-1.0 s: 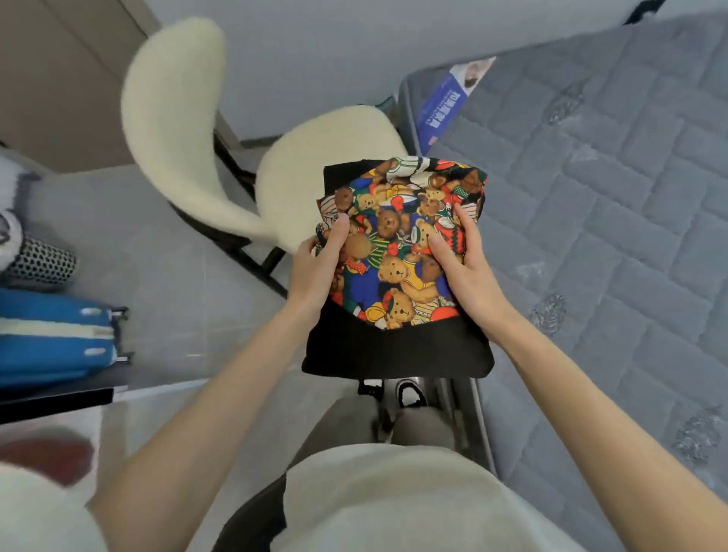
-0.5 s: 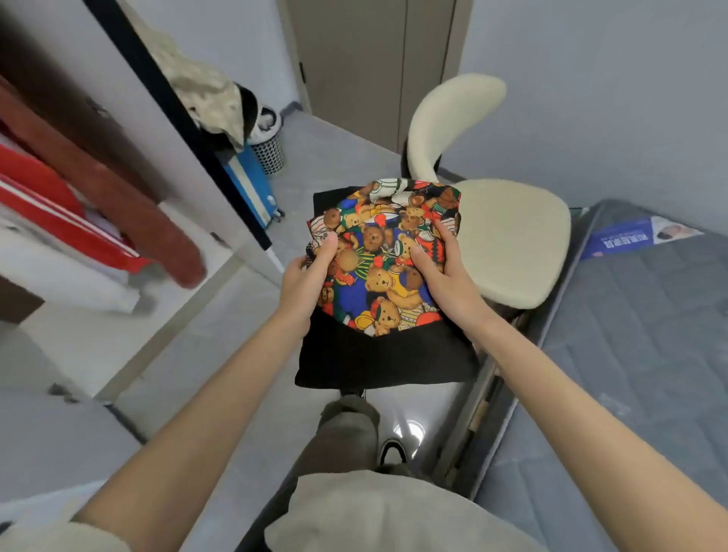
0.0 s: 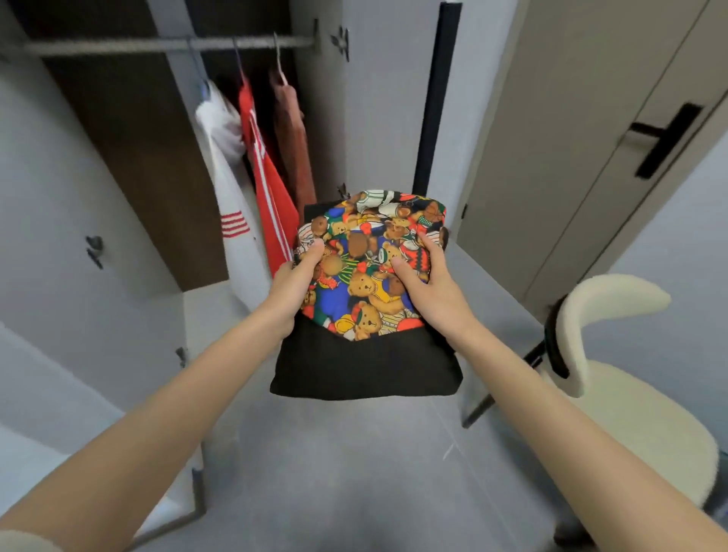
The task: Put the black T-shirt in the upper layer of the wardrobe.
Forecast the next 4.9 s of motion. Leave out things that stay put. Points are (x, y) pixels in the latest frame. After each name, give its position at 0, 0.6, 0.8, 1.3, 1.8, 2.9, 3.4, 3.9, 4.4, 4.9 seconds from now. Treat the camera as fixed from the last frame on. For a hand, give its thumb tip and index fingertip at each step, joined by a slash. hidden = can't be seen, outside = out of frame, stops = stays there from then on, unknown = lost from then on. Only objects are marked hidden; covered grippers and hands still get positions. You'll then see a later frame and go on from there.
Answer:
black T-shirt with teddy bear print: (369, 298) (208, 81) (177, 2) outside outside outside outside stops
plain white wardrobe door: (80, 296) (80, 296) (80, 296) (80, 296) (80, 296) (80, 296) (80, 296) (80, 296) (80, 296) outside
left hand: (325, 240)/(329, 255) outside/(100, 10) outside outside outside outside outside outside outside outside
right hand: (393, 253)/(417, 226) outside outside outside outside outside outside outside outside outside

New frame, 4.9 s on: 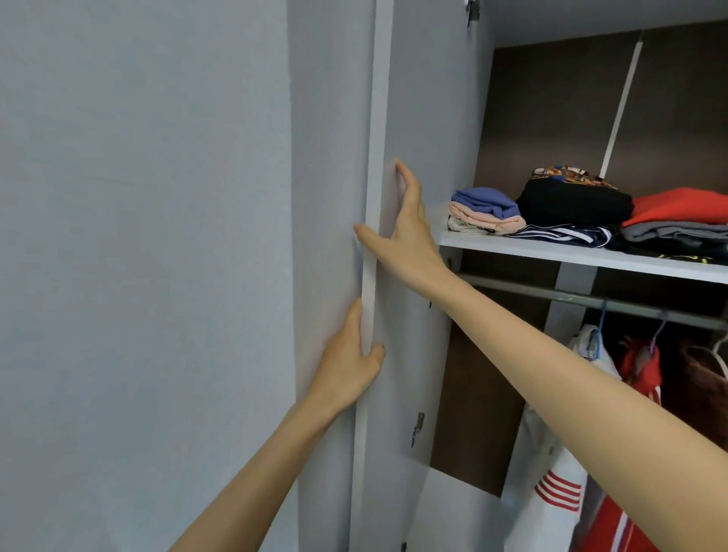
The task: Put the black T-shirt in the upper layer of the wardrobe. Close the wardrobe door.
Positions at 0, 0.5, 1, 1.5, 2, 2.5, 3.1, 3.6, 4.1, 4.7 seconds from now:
plain white wardrobe door: (409, 296) (466, 296) (545, 251) (579, 239) (628, 227) outside stops
left hand: (380, 341)/(373, 295) (477, 378)/(484, 320) (601, 356)/(574, 269) (582, 339)/(569, 258) (579, 317)/(571, 254) (603, 304)/(597, 266) outside outside outside outside
right hand: (357, 225)/(401, 163) (490, 237)/(510, 195) (658, 236)/(659, 219) (651, 233)/(647, 219) (645, 230)/(637, 219) outside/(718, 253) outside unknown

